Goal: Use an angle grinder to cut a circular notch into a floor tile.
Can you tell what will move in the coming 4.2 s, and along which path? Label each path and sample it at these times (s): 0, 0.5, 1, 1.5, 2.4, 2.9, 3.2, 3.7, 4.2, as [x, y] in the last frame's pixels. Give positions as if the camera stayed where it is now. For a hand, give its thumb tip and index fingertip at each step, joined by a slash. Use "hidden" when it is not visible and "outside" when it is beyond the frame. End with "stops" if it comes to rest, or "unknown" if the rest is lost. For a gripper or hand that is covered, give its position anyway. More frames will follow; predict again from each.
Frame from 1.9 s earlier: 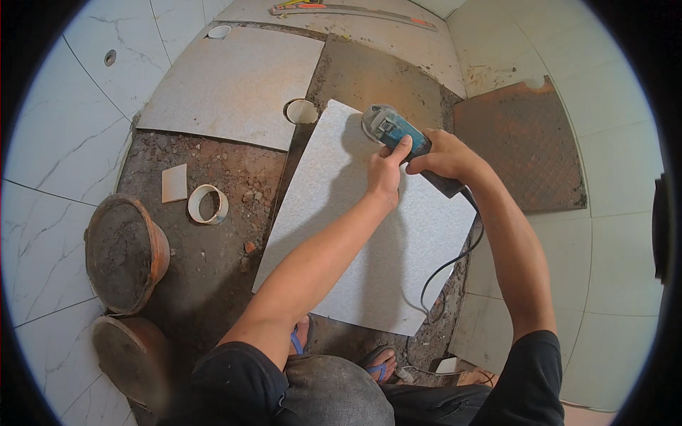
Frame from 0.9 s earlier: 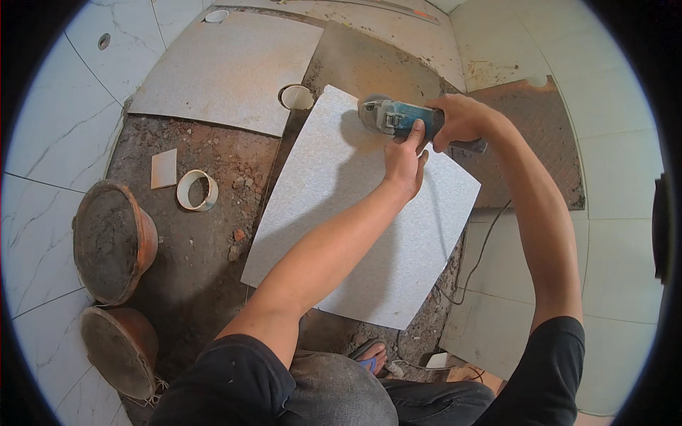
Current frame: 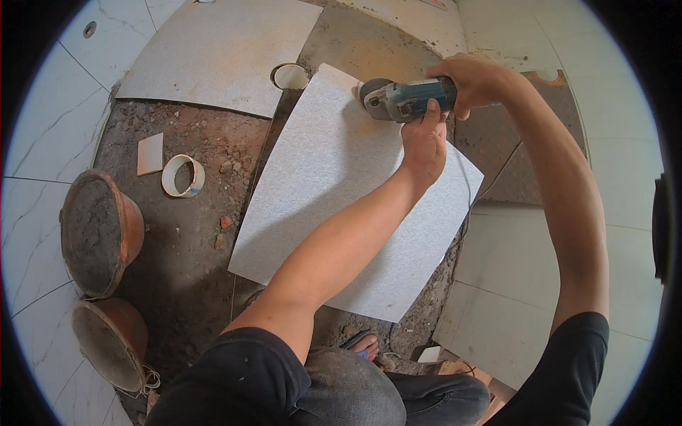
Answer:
teal corded angle grinder: [421, 98] [446, 100] [404, 140] [392, 125] [397, 117] [401, 113] [404, 109] [406, 112] [445, 104]
left hand: [430, 101]/[435, 96] [458, 104]/[454, 99] [407, 139]/[408, 143] [391, 111]/[401, 120] [385, 99]/[404, 107] [387, 97]/[408, 101] [388, 94]/[412, 98] [385, 102]/[415, 99] [425, 88]/[443, 100]
right hand: [468, 116]/[441, 89] [457, 145]/[462, 115] [389, 170]/[392, 160] [386, 146]/[387, 149] [389, 135]/[397, 142] [400, 132]/[413, 136] [408, 130]/[419, 132] [419, 137]/[433, 129] [485, 139]/[469, 109]

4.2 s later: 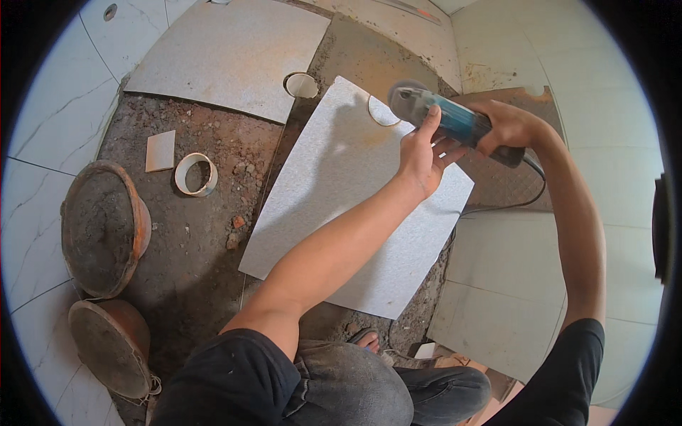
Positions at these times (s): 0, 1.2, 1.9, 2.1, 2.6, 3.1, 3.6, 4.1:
teal corded angle grinder: [449, 120] [419, 108] [417, 108] [417, 110] [426, 110] [378, 114] [353, 105] [364, 100]
left hand: [434, 106]/[446, 116] [419, 95]/[425, 105] [419, 97]/[426, 106] [418, 99]/[426, 107] [428, 104]/[439, 103] [399, 128]/[385, 122] [360, 131]/[349, 112] [375, 125]/[363, 110]
right hand: [481, 151]/[468, 125] [462, 127]/[453, 106] [464, 125]/[450, 100] [466, 123]/[450, 98] [474, 111]/[455, 87] [350, 135]/[350, 126] [317, 106]/[311, 100] [337, 89]/[327, 90]

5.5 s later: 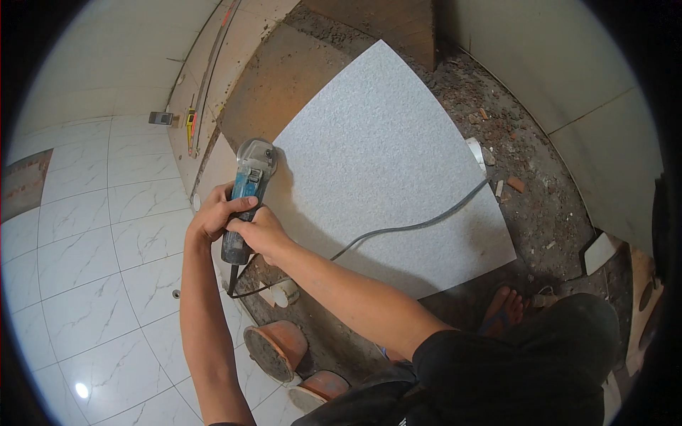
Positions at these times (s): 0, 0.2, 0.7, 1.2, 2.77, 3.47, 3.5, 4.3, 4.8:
teal corded angle grinder: [247, 192] [247, 192] [246, 197] [243, 199] [238, 201] [238, 200] [237, 200] [207, 229] [268, 186]
left hand: [254, 203]/[255, 193] [254, 205]/[254, 194] [253, 213]/[252, 199] [249, 219]/[248, 203] [241, 227]/[242, 198] [236, 226]/[240, 198] [236, 227]/[240, 199] [205, 245]/[216, 213] [269, 186]/[281, 183]
right hand: [231, 222]/[234, 216] [228, 227]/[235, 217] [224, 229]/[228, 219] [218, 228]/[222, 220] [211, 232]/[222, 217] [206, 232]/[216, 215] [206, 232]/[215, 215] [229, 279]/[229, 249] [294, 223]/[301, 196]

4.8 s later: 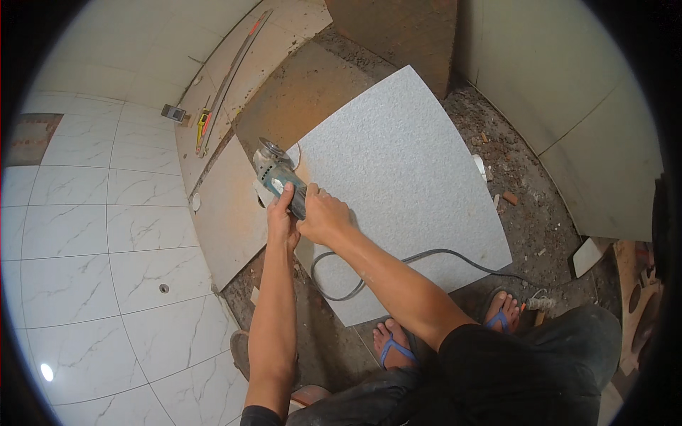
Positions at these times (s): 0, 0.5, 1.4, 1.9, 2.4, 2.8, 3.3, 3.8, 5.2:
teal corded angle grinder: [285, 184] [283, 180] [285, 182] [281, 179] [283, 183] [284, 184] [285, 185] [268, 182] [270, 182]
left hand: [287, 183]/[296, 184] [283, 179]/[293, 180] [290, 179]/[298, 183] [282, 170]/[289, 172] [285, 174]/[293, 177] [287, 174]/[295, 177] [287, 176]/[297, 178] [269, 177]/[280, 181] [269, 176]/[283, 176]
right hand: [306, 222]/[315, 198] [301, 218]/[312, 194] [305, 225]/[316, 198] [292, 212]/[306, 186] [297, 219]/[311, 191] [298, 219]/[313, 192] [299, 221]/[314, 194] [287, 219]/[297, 193] [284, 218]/[297, 188]

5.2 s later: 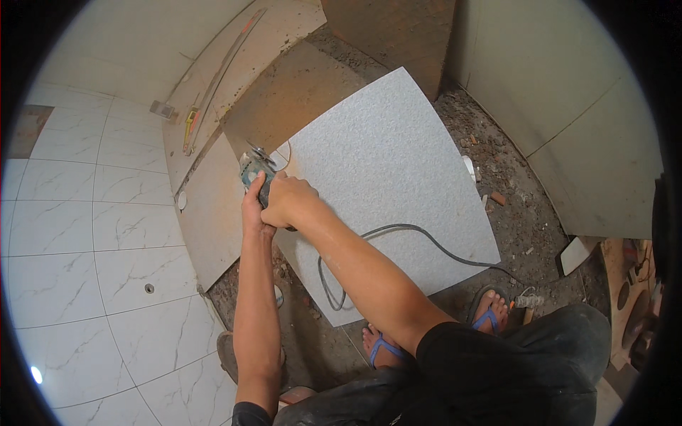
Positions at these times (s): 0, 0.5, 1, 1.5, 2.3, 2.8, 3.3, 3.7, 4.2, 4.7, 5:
left hand: [259, 173]/[273, 173] [263, 179]/[276, 181] [264, 178]/[277, 179] [266, 180]/[279, 182] [264, 182]/[274, 184] stops
right hand: [273, 216]/[287, 186] [281, 222]/[293, 194] [281, 220]/[293, 193] [284, 223]/[296, 194] [281, 227]/[291, 197] [271, 225]/[280, 194] [268, 226]/[281, 193] [264, 219]/[277, 190] [269, 224]/[282, 195] stops

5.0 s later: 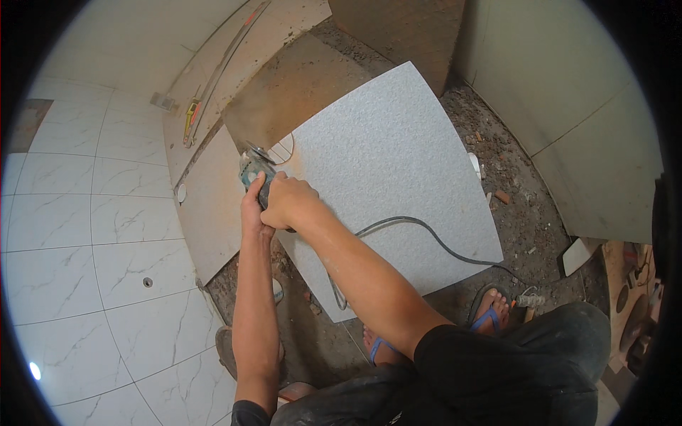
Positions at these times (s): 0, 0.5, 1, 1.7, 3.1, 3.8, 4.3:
teal corded angle grinder: [258, 179] [260, 179] [262, 180] [270, 164] [275, 158] [276, 160] [278, 163]
left hand: [259, 174]/[271, 176] [264, 175]/[274, 177] [264, 177]/[275, 179] [271, 162]/[280, 164] [277, 154]/[287, 156] [279, 157]/[290, 159] [281, 158]/[292, 160]
right hand: [273, 216]/[286, 188] [276, 218]/[289, 188] [278, 219]/[290, 191] [289, 208]/[300, 178] [291, 199]/[304, 168] [293, 201]/[305, 173] [294, 204]/[307, 174]

